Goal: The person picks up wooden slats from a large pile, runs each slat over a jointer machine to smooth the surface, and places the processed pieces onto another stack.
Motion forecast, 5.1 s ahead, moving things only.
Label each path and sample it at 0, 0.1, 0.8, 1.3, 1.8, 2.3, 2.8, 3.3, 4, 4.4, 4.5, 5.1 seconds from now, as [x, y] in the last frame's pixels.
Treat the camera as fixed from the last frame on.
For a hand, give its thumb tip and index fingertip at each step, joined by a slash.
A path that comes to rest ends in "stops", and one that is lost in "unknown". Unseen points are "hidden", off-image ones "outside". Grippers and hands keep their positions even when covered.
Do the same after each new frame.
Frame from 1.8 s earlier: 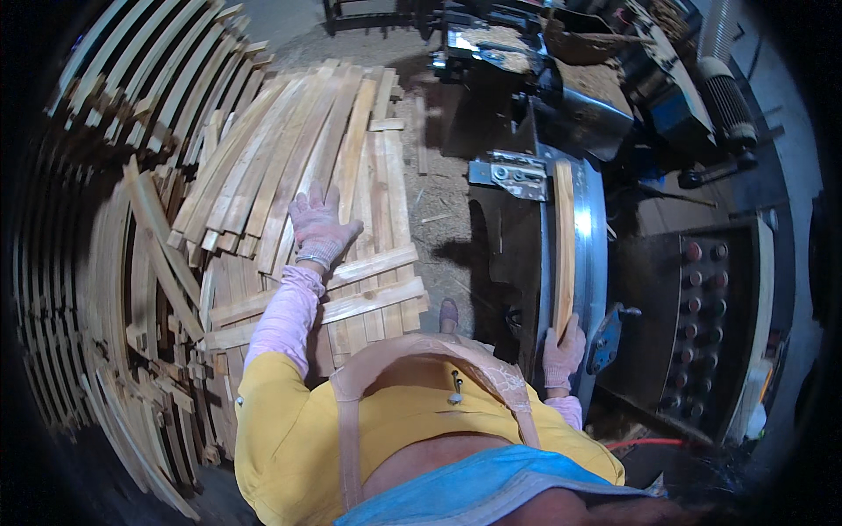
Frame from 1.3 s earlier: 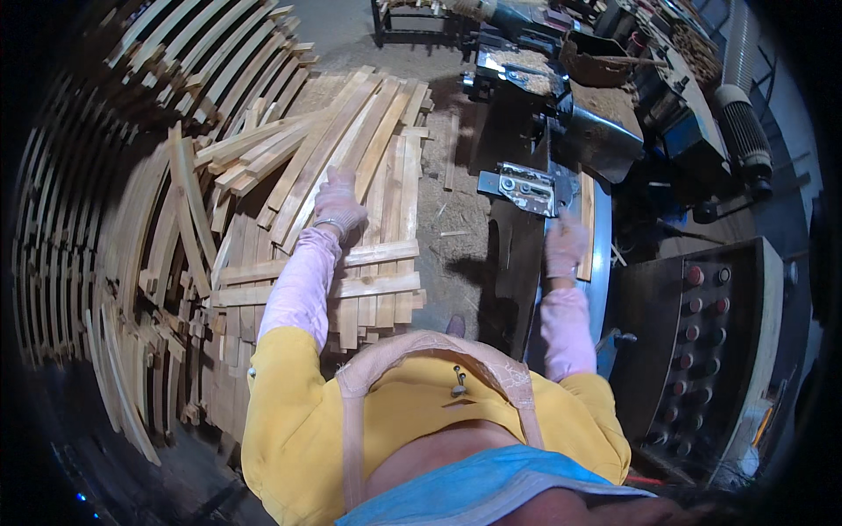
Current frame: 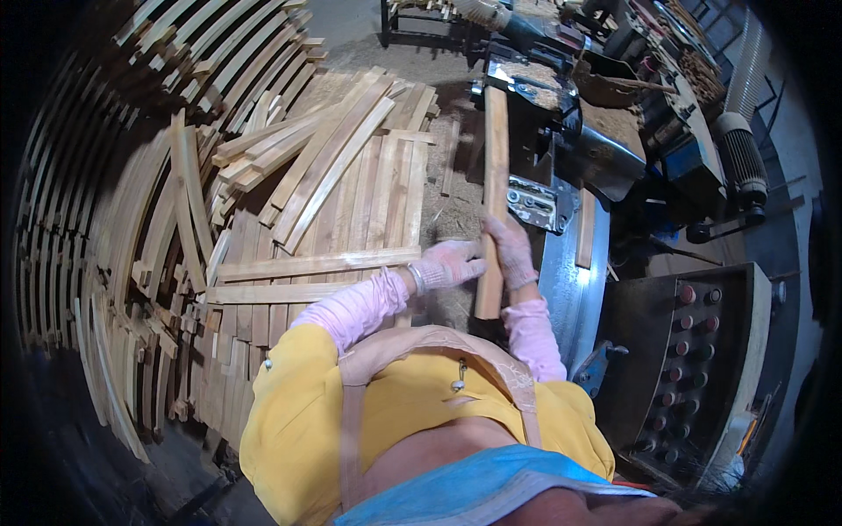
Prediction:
curved wooden slat: [493, 200] [523, 221] [589, 216] [590, 203] hidden hidden hidden hidden hidden hidden hidden hidden
curved wooden slat: [337, 171] [337, 171] [349, 141] [485, 192] [581, 255] [583, 221] hidden hidden hidden hidden hidden hidden
curved wooden slat: [320, 264] [320, 264] [320, 264] [320, 264] [320, 264] [320, 264] [477, 274] [565, 332] [601, 259] [601, 259] [601, 259] hidden
curved wooden slat: [296, 293] [296, 293] [296, 293] [296, 293] [296, 293] [296, 293] [464, 293] [564, 339] [612, 309] [615, 255] [609, 252] [580, 275]
left hand: [481, 268]/[480, 256] [454, 237]/[445, 209] [311, 199]/[309, 183] [441, 218]/[427, 198] [314, 194]/[293, 166] [319, 194]/[297, 167] [314, 194]/[298, 170] [309, 194]/[291, 163] [310, 196]/[291, 164] [317, 191]/[297, 165] [320, 192]/[302, 163] [382, 316]/[380, 306]
right hand: [490, 221]/[487, 215] [519, 242]/[516, 231] [567, 211]/[572, 206] [468, 215]/[463, 221] [570, 298]/[586, 286] [417, 290]/[404, 257] [524, 372]/[538, 339] [516, 410]/[534, 403] [555, 377]/[563, 369] [578, 291]/[579, 287] [576, 301]/[584, 295] [561, 342]/[567, 337]

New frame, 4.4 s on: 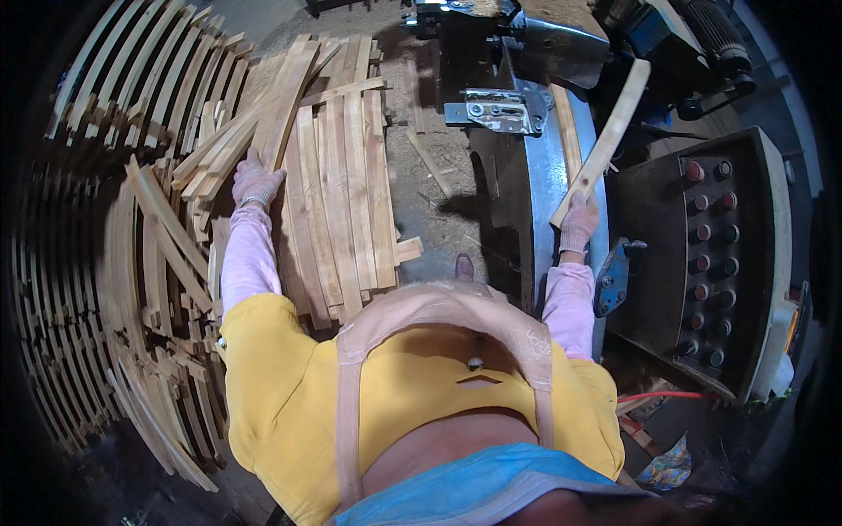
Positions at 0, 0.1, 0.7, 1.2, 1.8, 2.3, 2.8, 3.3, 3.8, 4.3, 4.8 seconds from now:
curved wooden slat: [603, 145] [595, 142] [571, 175] [561, 123] hidden hidden hidden hidden hidden hidden hidden
curved wooden slat: [286, 108] [286, 108] [286, 108] [284, 122] [312, 68] [522, 152] [568, 158] hidden hidden hidden hidden
curved wooden slat: [272, 105] [272, 105] [272, 105] [272, 119] [304, 67] [530, 142] [591, 127] [572, 196] [570, 158] [571, 123] hidden
curved wooden slat: hidden hidden hidden hidden [267, 126] [267, 126] [267, 126] [267, 126] [299, 68] [483, 87] [569, 180]
curved wooden slat: hidden hidden hidden hidden hidden [256, 125] [256, 125] [256, 125] [305, 60] [500, 81] [610, 196]
left hand: [281, 173]/[254, 157] [284, 173]/[258, 154] [383, 271]/[380, 262] [304, 141]/[280, 117] [317, 89]/[305, 79] [520, 127]/[506, 101] [432, 156]/[421, 146] [313, 102]/[298, 97] [310, 87]/[295, 86] [499, 73]/[496, 75] [461, 182]/[450, 164]
right hand: [577, 193]/[577, 189] [577, 203]/[584, 195] [573, 251]/[577, 244] [521, 168]/[526, 158] [462, 250]/[466, 232] [515, 280]/[545, 252] [581, 234]/[604, 223] [559, 321]/[574, 309] [569, 238]/[579, 224] [488, 217]/[519, 180] [553, 305]/[572, 290]

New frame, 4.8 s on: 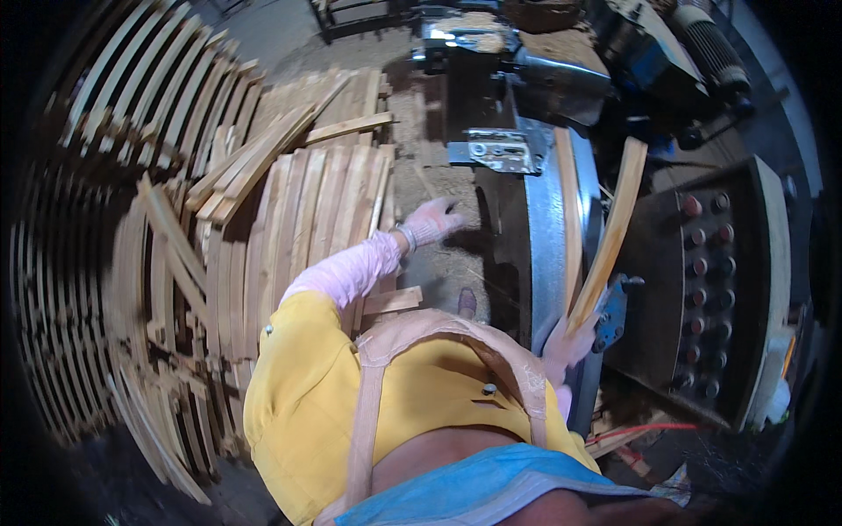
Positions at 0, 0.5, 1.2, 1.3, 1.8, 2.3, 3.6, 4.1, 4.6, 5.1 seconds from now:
curved wooden slat: [609, 233] [565, 213] [572, 182] [581, 180] [581, 180] hidden hidden hidden hidden hidden
curved wooden slat: [263, 158] [257, 160] [309, 100] [389, 88] [556, 288] [568, 218] hidden hidden hidden hidden
curved wooden slat: [250, 155] [244, 158] [319, 101] [402, 88] [570, 291] [605, 222] [570, 175] [561, 135] hidden hidden
curved wooden slat: hidden hidden [249, 169] [249, 169] [249, 169] [249, 169] [272, 107] [555, 258] [565, 142] [565, 142]
curved wooden slat: hidden hidden hidden [245, 157] [245, 157] [245, 157] [279, 104] [563, 260] [577, 133] [576, 267]
curved wooden slat: hidden hidden hidden hidden hidden hidden [234, 166] [234, 166] [234, 166] [254, 155]
curved wooden slat: hidden hidden hidden hidden hidden hidden [229, 161] [229, 161] [229, 161] [249, 149]
left hand: [464, 220]/[454, 200] [240, 156]/[240, 160] [324, 128]/[319, 118] [414, 129]/[404, 115] [474, 266]/[467, 247] [430, 264]/[423, 249] [287, 140]/[273, 140] [516, 303]/[517, 281] [445, 194]/[438, 171] [221, 179]/[218, 170]
right hand: [552, 340]/[571, 325] [555, 297]/[574, 285] [564, 228]/[575, 211] [527, 210]/[541, 186] [544, 380]/[564, 364] [562, 317]/[586, 307] [566, 214]/[575, 202] [545, 356]/[574, 339] [571, 211]/[595, 198] [564, 343]/[580, 331]

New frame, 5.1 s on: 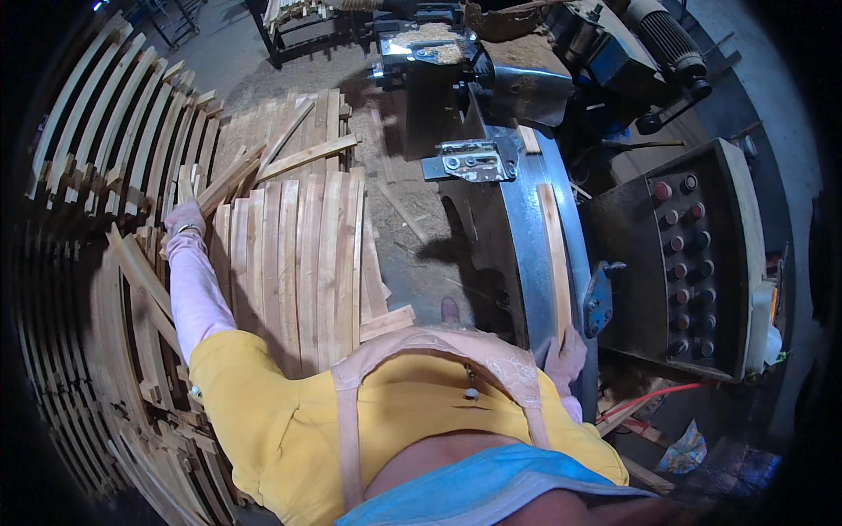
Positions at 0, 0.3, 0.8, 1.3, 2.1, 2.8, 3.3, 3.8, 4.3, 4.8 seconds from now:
curved wooden slat: [556, 263] [542, 190] [537, 160] hidden hidden hidden hidden hidden hidden hidden
curved wooden slat: [221, 191] [214, 147] [483, 158] [537, 190] [537, 190] hidden hidden hidden hidden hidden
curved wooden slat: [216, 184] [207, 145] [499, 162] [570, 190] [556, 237] [542, 149] [552, 188] [555, 156] hidden hidden
curved wooden slat: [355, 256] [355, 256] [355, 256] [355, 256] [355, 256] [353, 258] [332, 243] [456, 177] [535, 202] hidden
curved wooden slat: [342, 259] [342, 259] [342, 259] [342, 259] [342, 259] [347, 258] [338, 247] [534, 204] [569, 194] [545, 220]
left hand: [188, 219]/[184, 209] [214, 210]/[195, 197] [503, 260]/[497, 239] [414, 284]/[400, 255] [360, 294]/[338, 262] [349, 290]/[337, 265] [344, 278]/[317, 248] [499, 248]/[488, 210] [414, 276]/[398, 249] [339, 277]/[317, 244]
right hand: [555, 336]/[568, 322] [545, 243]/[552, 242] [495, 282]/[519, 249] [553, 264]/[572, 254] [552, 309]/[571, 295] [536, 218]/[555, 206] [546, 242]/[548, 241] [490, 278]/[497, 258] [544, 286]/[569, 274] [546, 302]/[564, 287]

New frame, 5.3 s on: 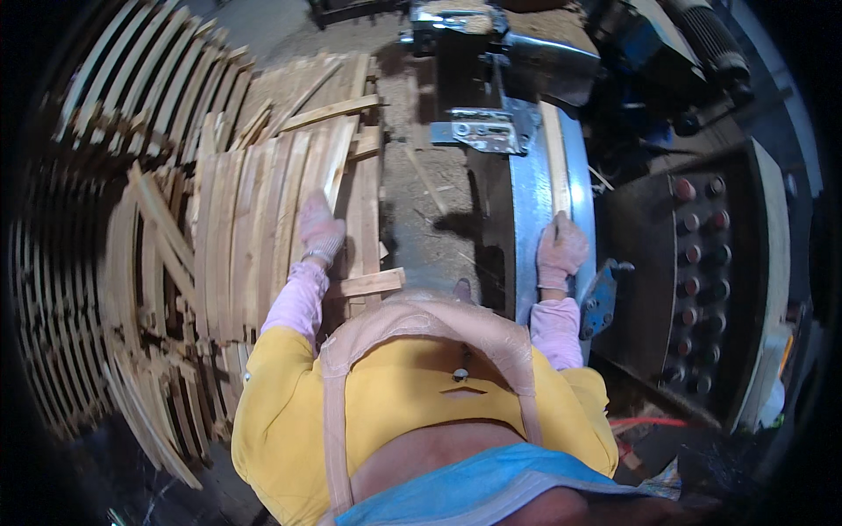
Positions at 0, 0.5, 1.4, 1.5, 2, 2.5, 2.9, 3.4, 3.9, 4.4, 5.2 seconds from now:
curved wooden slat: [556, 164] [556, 133] hidden hidden hidden hidden hidden hidden hidden hidden hidden
curved wooden slat: [333, 184] [440, 136] [543, 144] hidden hidden hidden hidden hidden hidden hidden hidden
curved wooden slat: [324, 184] [448, 133] [548, 129] [559, 197] [559, 171] [558, 138] hidden hidden hidden hidden hidden
curved wooden slat: hidden [322, 206] [322, 206] [322, 206] [311, 186] [471, 129] [554, 180] hidden hidden hidden hidden
curved wooden slat: hidden [299, 210] [299, 210] [299, 210] [301, 184] [479, 130] [574, 203] [557, 116] [561, 204] [556, 151] hidden
curved wooden slat: hidden hidden hidden hidden hidden [303, 218] [303, 218] [303, 218] [301, 209] [306, 183] [553, 168]
curved wooden slat: hidden hidden hidden hidden hidden [287, 220] [287, 220] [287, 220] [288, 208] [298, 185] [576, 157]
left hand: [336, 221]/[321, 191] [459, 148]/[442, 123] [350, 204]/[329, 181] [329, 222]/[312, 196] [311, 222]/[288, 192] [480, 163]/[455, 120] [429, 226]/[414, 202] [331, 204]/[321, 194] [304, 246]/[282, 218] [311, 182]/[304, 179] [436, 225]/[427, 206]
right hand: [551, 227]/[559, 218] [464, 252]/[491, 211] [549, 221]/[569, 207] [549, 278]/[568, 267] [552, 234]/[565, 224] [482, 259]/[508, 226] [550, 301]/[571, 289] [555, 212]/[576, 197] [552, 300]/[571, 289] [536, 197]/[548, 184] [556, 263]/[584, 254]

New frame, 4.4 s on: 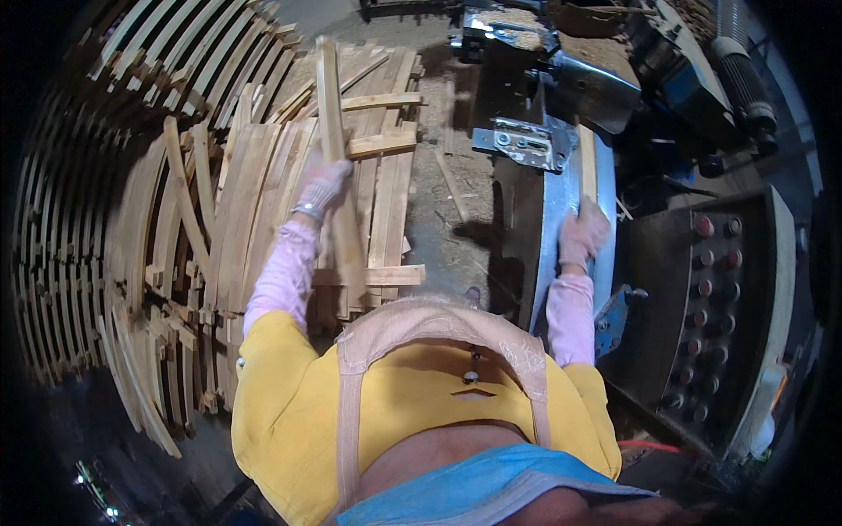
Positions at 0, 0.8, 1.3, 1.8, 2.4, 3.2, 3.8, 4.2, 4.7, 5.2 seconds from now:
curved wooden slat: [338, 171] [579, 187] hidden hidden hidden hidden hidden hidden hidden hidden
curved wooden slat: [331, 171] [603, 179] [581, 223] [584, 202] [583, 156] hidden hidden hidden hidden hidden
curved wooden slat: hidden [309, 213] [316, 202] [302, 190] [522, 166] [579, 142] [579, 142] hidden hidden hidden
curved wooden slat: hidden [290, 205] [290, 205] [289, 190] [533, 165] [596, 136] [580, 253] [585, 180] [582, 144] hidden
curved wooden slat: hidden hidden hidden hidden [295, 217] [295, 217] [324, 211] [348, 131] [557, 224] [582, 170]
curved wooden slat: hidden hidden hidden hidden [279, 216] [279, 216] [309, 204] [338, 132] [563, 225] [609, 151]
left hand: [344, 170]/[336, 166] [462, 229]/[453, 210] [315, 218]/[311, 198] [309, 223]/[300, 196] [524, 206]/[518, 183] [372, 197]/[360, 180] [302, 265]/[289, 241] [354, 183]/[342, 159] [509, 246]/[511, 223] [467, 220]/[461, 193]
right hand: [561, 214]/[573, 203] [572, 280]/[599, 274] [562, 312]/[582, 298] [575, 273]/[589, 264] [521, 291]/[555, 270] [582, 219]/[602, 213] [558, 336]/[582, 327] [572, 226]/[581, 216] [533, 324]/[560, 306] [584, 231]/[610, 227]

